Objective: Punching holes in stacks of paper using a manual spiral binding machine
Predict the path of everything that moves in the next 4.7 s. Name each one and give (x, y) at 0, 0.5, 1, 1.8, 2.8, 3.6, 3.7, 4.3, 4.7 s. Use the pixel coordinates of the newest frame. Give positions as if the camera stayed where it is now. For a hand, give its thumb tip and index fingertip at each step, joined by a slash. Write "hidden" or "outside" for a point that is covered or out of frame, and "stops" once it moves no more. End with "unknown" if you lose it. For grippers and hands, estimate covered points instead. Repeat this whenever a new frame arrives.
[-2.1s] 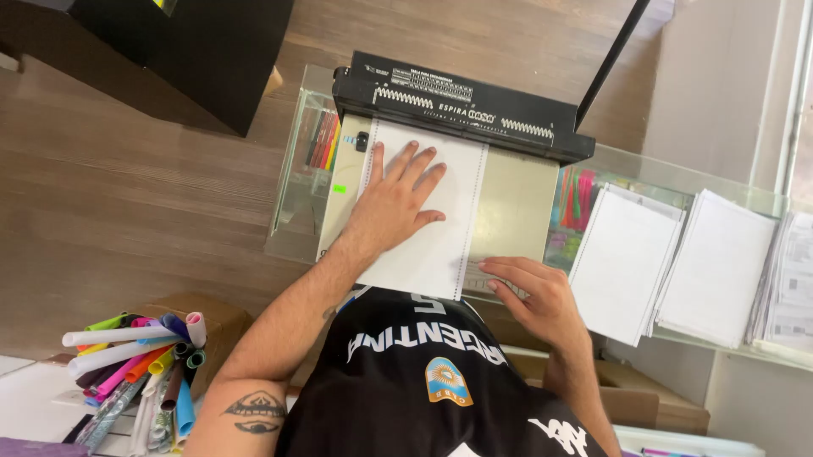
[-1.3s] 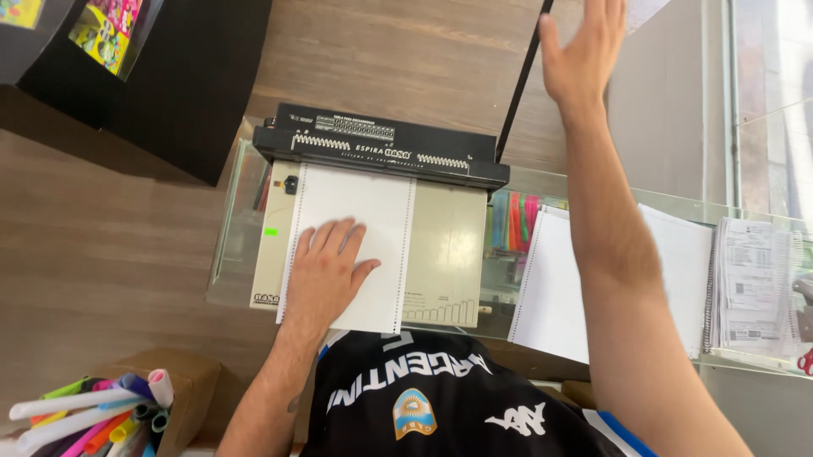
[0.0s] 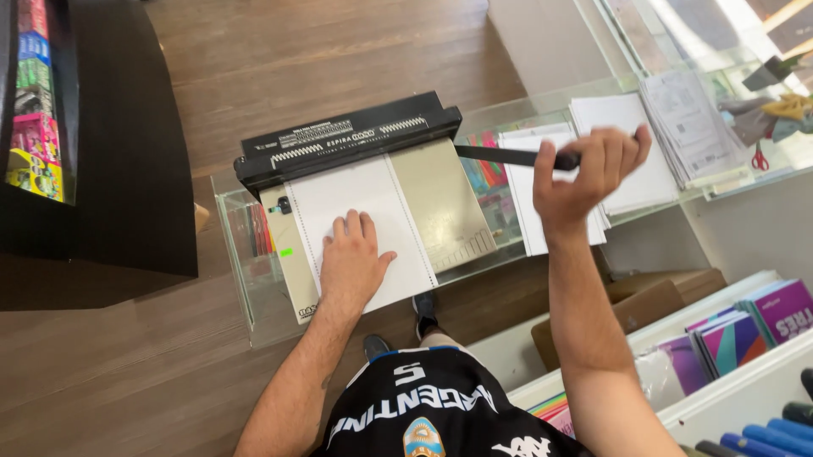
black binding machine lever: (521, 157) (505, 239) (531, 158) (439, 78) (422, 72) (422, 72) (422, 72) (450, 64) (534, 174)
left hand: (393, 256)/(362, 218) (391, 256)/(361, 218) (396, 257)/(363, 220) (411, 267)/(381, 229) (388, 267)/(372, 227) (384, 252)/(363, 212) stops
right hand: (538, 141)/(564, 163) (518, 273)/(535, 282) (568, 157)/(589, 143) (426, 55)/(438, 34) (397, 266)/(387, 234) (397, 238)/(391, 207) (412, 205)/(410, 177) (445, 9)/(442, 27) (510, 179)/(502, 147)

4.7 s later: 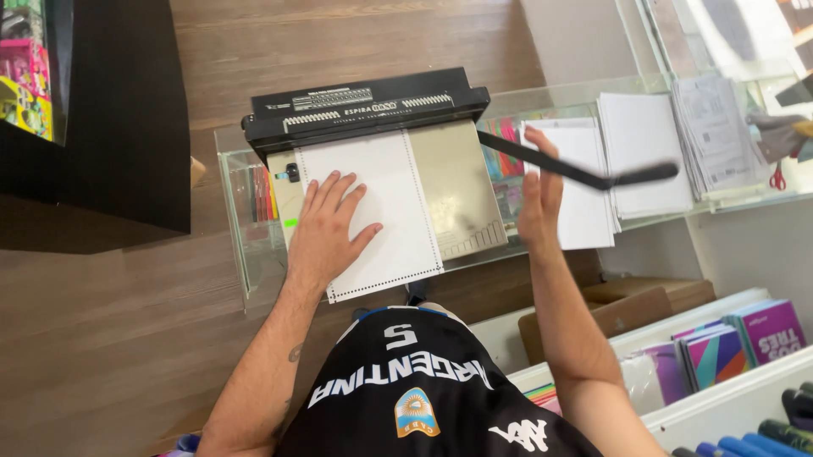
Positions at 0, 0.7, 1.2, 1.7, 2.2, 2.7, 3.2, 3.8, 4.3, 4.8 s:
black binding machine lever: (559, 166) (546, 201) (479, 78) (467, 41) stops
batch of white perforated sheets: (368, 213) (370, 213) (371, 213) (367, 213) (456, 235) (622, 182) (626, 162) (633, 155) (641, 154) (641, 154)
batch of white perforated sheets: (574, 190) (574, 190) (574, 190) (574, 190) (574, 190) (574, 190) (574, 190) (574, 190) (579, 168) (587, 196)
left hand: (382, 226)/(364, 189) (383, 227)/(365, 188) (380, 225)/(363, 189) (379, 228)/(362, 191) (469, 275)/(456, 224) (470, 247)/(460, 206) (553, 252)/(557, 241) (537, 267)/(555, 238) (538, 246)/(552, 235) (565, 272)/(568, 267)
right hand: (531, 168)/(525, 133) (517, 203)/(559, 172) (467, 4)/(479, 9) (441, 120)/(438, 94) (512, 263)/(511, 251) (653, 203)/(664, 198) (664, 195)/(678, 185) (619, 186)/(638, 172) (648, 182)/(657, 175) (582, 204)/(576, 193)

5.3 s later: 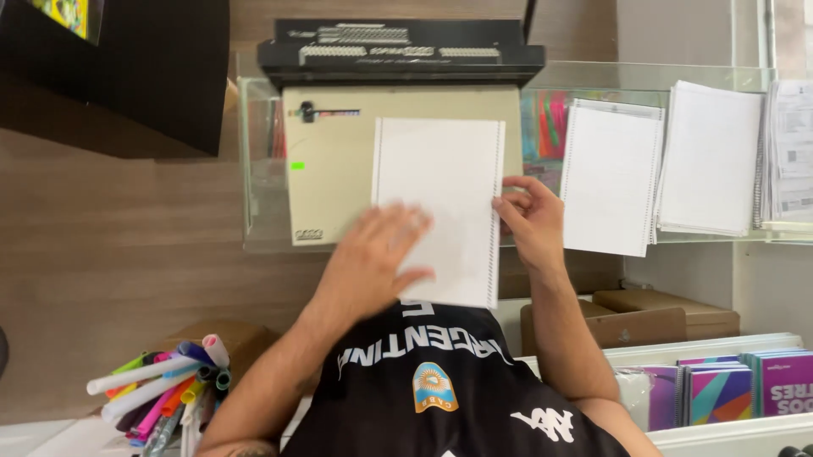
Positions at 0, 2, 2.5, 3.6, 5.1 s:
black binding machine lever: (528, 15) hidden (614, 79) (588, 152) outside
batch of white perforated sheets: (437, 211) (374, 165) (372, 164) (372, 164) (430, 194)
left hand: (437, 281)/(427, 225) (407, 180)/(383, 145) (402, 198)/(386, 147) (406, 202)/(384, 147) (433, 298)/(432, 267)

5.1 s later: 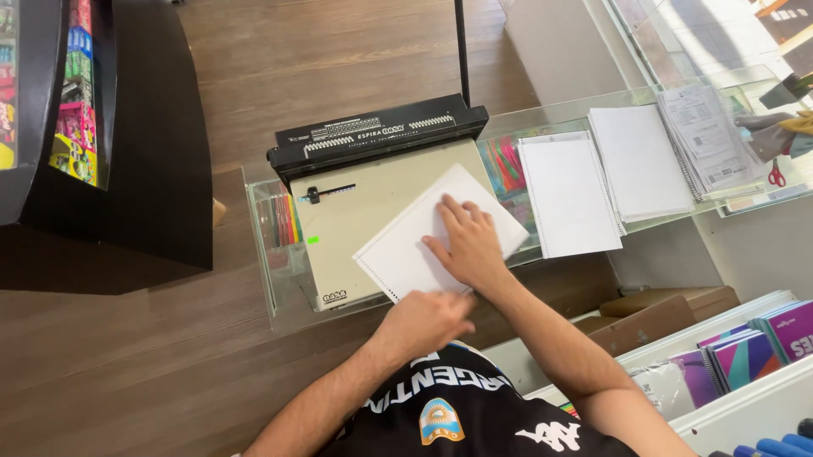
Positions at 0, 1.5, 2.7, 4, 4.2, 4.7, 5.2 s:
black binding machine lever: (461, 44) (461, 44) (544, 211) (463, 23) (472, 56) stops
batch of white perforated sheets: (441, 239) (388, 231) (379, 239) (381, 241) (383, 237) (469, 239) (548, 204)
left hand: (468, 328)/(459, 302) (391, 237)/(389, 226) (418, 244)/(394, 209) (415, 252)/(394, 210) (412, 254)/(389, 211) (505, 285)/(484, 229) (556, 239)/(529, 189)
right hand: (424, 242)/(435, 208) (371, 216)/(346, 187) (520, 223)/(532, 190) (433, 59)/(468, 19) (448, 115)/(447, 97) (530, 251)/(530, 241) (579, 210)/(584, 194)

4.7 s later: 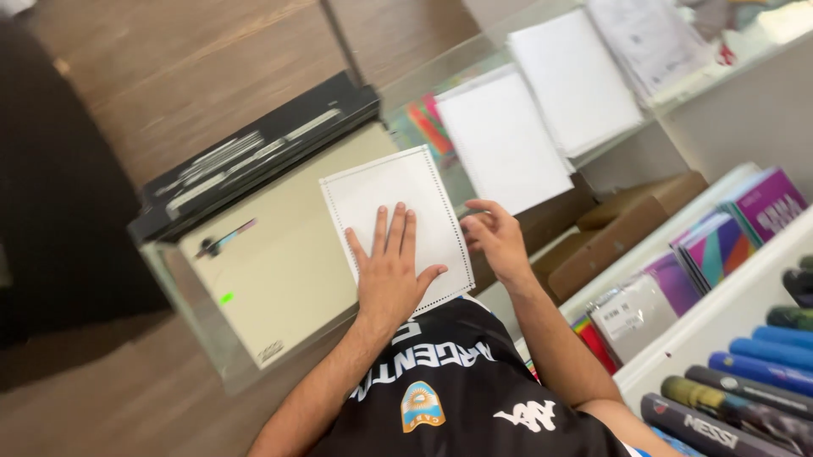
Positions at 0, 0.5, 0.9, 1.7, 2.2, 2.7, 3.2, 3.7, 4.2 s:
batch of white perforated sheets: (396, 231) (473, 166) (560, 85) (572, 80) stops
left hand: (447, 267)/(411, 214) (483, 210)/(444, 159) (437, 178)/(403, 158) (448, 188)/(432, 170) (534, 224)/(533, 187) (512, 74)/(505, 68) (508, 59)/(504, 46) (531, 223)/(540, 197) (526, 208)/(544, 188)
right hand: (470, 216)/(469, 204) (510, 157)/(513, 137) (599, 66)/(601, 50) (556, 108)/(567, 75) (551, 114)/(559, 78) (550, 113)/(556, 76) (552, 113)/(558, 74) (551, 113)/(557, 77) (584, 87)/(602, 45)

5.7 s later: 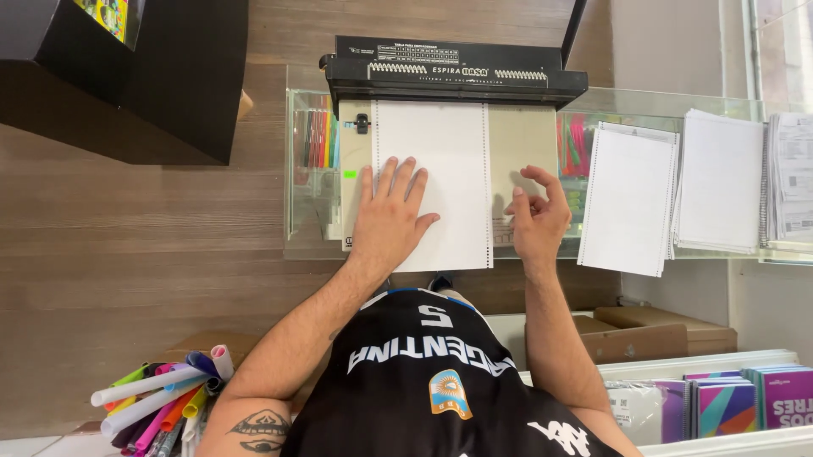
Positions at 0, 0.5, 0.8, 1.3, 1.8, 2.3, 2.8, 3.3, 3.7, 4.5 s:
black binding machine lever: (575, 23) (575, 23) (575, 23) (575, 23) (575, 23) outside (614, 193) (575, 234) (655, 101) outside
left hand: (436, 218)/(423, 173) (431, 211)/(415, 168) (433, 202)/(416, 157) (439, 194)/(418, 147) (452, 221)/(437, 179) (445, 209)/(429, 181) (438, 212)/(425, 178) (439, 212)/(429, 177) (440, 212)/(429, 181) (436, 219)/(436, 175)
right hand: (521, 191)/(526, 171) (518, 194)/(521, 175) (516, 194)/(518, 176) (516, 195)/(519, 175) (596, 52)/(604, 29) outside (584, 205)/(620, 176) (557, 252)/(589, 230) (614, 92)/(657, 62) (537, 23)/outside

